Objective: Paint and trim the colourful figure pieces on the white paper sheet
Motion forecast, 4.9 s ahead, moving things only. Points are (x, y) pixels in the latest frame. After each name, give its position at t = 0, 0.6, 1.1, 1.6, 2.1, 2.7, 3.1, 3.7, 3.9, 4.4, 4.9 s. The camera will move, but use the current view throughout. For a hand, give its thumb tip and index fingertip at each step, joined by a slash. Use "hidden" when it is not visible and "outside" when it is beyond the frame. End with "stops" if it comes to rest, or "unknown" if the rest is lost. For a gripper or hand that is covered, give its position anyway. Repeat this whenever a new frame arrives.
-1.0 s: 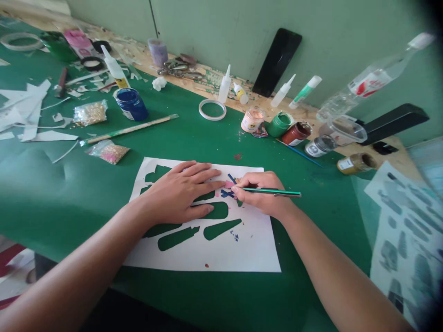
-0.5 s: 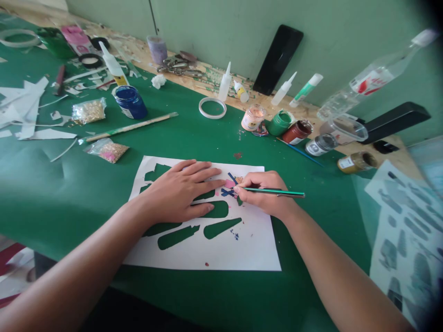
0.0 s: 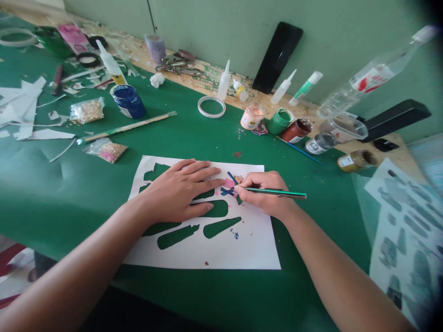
white paper sheet with cut-outs and colourful figure: (206, 214) (205, 216) (205, 226) (235, 211) (258, 214) (260, 205) (265, 206) (260, 214) (257, 212) (248, 204) (248, 204)
green craft knife: (274, 192) (274, 193) (264, 191) (278, 200) (284, 196) (285, 189) (285, 192) (307, 175) (311, 173) (273, 169) (265, 169)
left hand: (212, 206)/(226, 183) (211, 206)/(219, 181) (219, 192)/(210, 155) (234, 173)/(227, 168) (252, 177)/(245, 176) (246, 174)/(242, 172) (247, 173)/(241, 177) (212, 187)/(207, 159) (218, 187)/(233, 161) (218, 170)/(233, 166) (219, 170)/(234, 167)
right hand: (236, 189)/(241, 197) (250, 171)/(243, 168) (247, 174)/(245, 170) (258, 172)/(272, 180) (257, 177)/(277, 177) (257, 175)/(275, 173) (256, 176)/(275, 175) (284, 158)/(262, 166) (260, 170)/(261, 170) (234, 168)/(234, 173) (228, 170)/(232, 176)

